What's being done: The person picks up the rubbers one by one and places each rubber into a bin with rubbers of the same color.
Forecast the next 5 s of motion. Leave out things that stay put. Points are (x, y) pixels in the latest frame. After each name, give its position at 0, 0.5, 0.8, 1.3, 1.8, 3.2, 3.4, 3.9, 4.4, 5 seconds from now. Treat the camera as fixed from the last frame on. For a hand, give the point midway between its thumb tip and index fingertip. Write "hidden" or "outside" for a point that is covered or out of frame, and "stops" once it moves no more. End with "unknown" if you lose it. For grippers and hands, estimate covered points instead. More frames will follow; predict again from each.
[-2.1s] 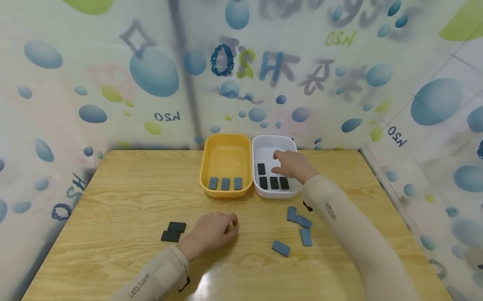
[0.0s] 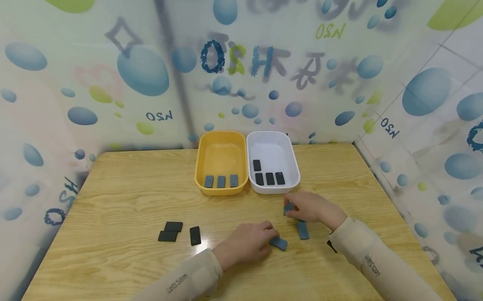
blue rubber: (278, 243) (280, 245) (278, 245) (272, 243) (263, 240) (229, 197) (226, 192) (217, 172) (215, 160) (215, 160)
left hand: (270, 242) (275, 245) (275, 245) (268, 244) (259, 242) (223, 200) (221, 195) (212, 176) (212, 162) (211, 164)
right hand: (282, 211) (283, 212) (283, 212) (282, 211) (280, 211) (267, 219) (264, 221) (255, 228) (247, 233) (242, 242)

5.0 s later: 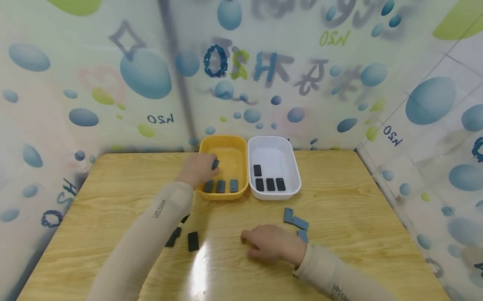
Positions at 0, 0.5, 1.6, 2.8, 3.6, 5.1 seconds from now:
left hand: (212, 168) (209, 174) (209, 174) (198, 164) (183, 174) (167, 194)
right hand: (242, 249) (238, 253) (235, 254) (238, 250) (236, 248) (192, 238)

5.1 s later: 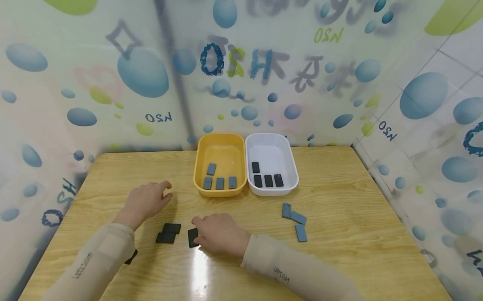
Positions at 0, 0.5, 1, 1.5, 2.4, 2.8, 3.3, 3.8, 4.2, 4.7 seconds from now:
black rubber: (193, 237) (192, 237) (191, 237) (188, 237) (212, 219) (222, 215) (237, 206) (250, 192) (260, 175) (269, 161)
left hand: (166, 191) (168, 192) (168, 192) (167, 193) (180, 201) (188, 207) (196, 211) (198, 213) (202, 216) (204, 218)
right hand: (192, 235) (186, 238) (185, 240) (186, 239) (208, 222) (217, 218) (230, 207) (245, 193) (256, 177) (264, 162)

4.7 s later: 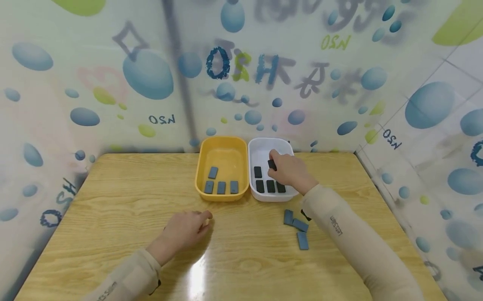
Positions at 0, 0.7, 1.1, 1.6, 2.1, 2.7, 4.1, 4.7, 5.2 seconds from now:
left hand: (206, 222) (212, 228) (214, 230) (214, 230) (213, 228) (206, 222) (192, 212) (200, 220) (210, 225)
right hand: (268, 167) (263, 167) (263, 170) (262, 173) (261, 171) (267, 169) (276, 207) (280, 215) (282, 216)

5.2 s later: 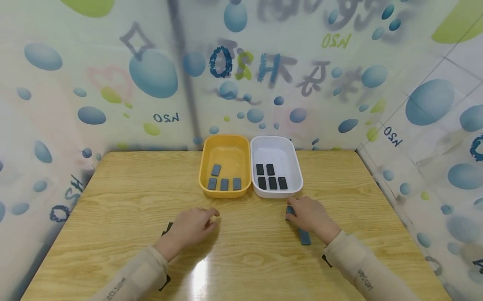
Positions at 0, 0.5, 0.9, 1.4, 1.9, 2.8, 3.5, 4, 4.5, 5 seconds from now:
blue rubber: (291, 212) (290, 212) (289, 213) (288, 213) (287, 213) (277, 214) (264, 191) (250, 180) (240, 170) (228, 168)
right hand: (284, 212) (282, 212) (282, 214) (280, 215) (280, 215) (270, 215) (256, 192) (242, 182) (231, 173) (221, 171)

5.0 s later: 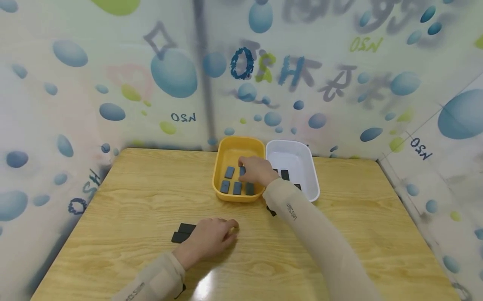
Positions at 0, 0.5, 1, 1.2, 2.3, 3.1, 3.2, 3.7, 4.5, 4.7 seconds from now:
left hand: (233, 232) (232, 233) (233, 233) (233, 233) (231, 230) (231, 221) stops
right hand: (235, 174) (234, 175) (233, 176) (232, 176) (247, 167) (273, 190) (277, 198) (289, 222) (307, 223) (311, 223)

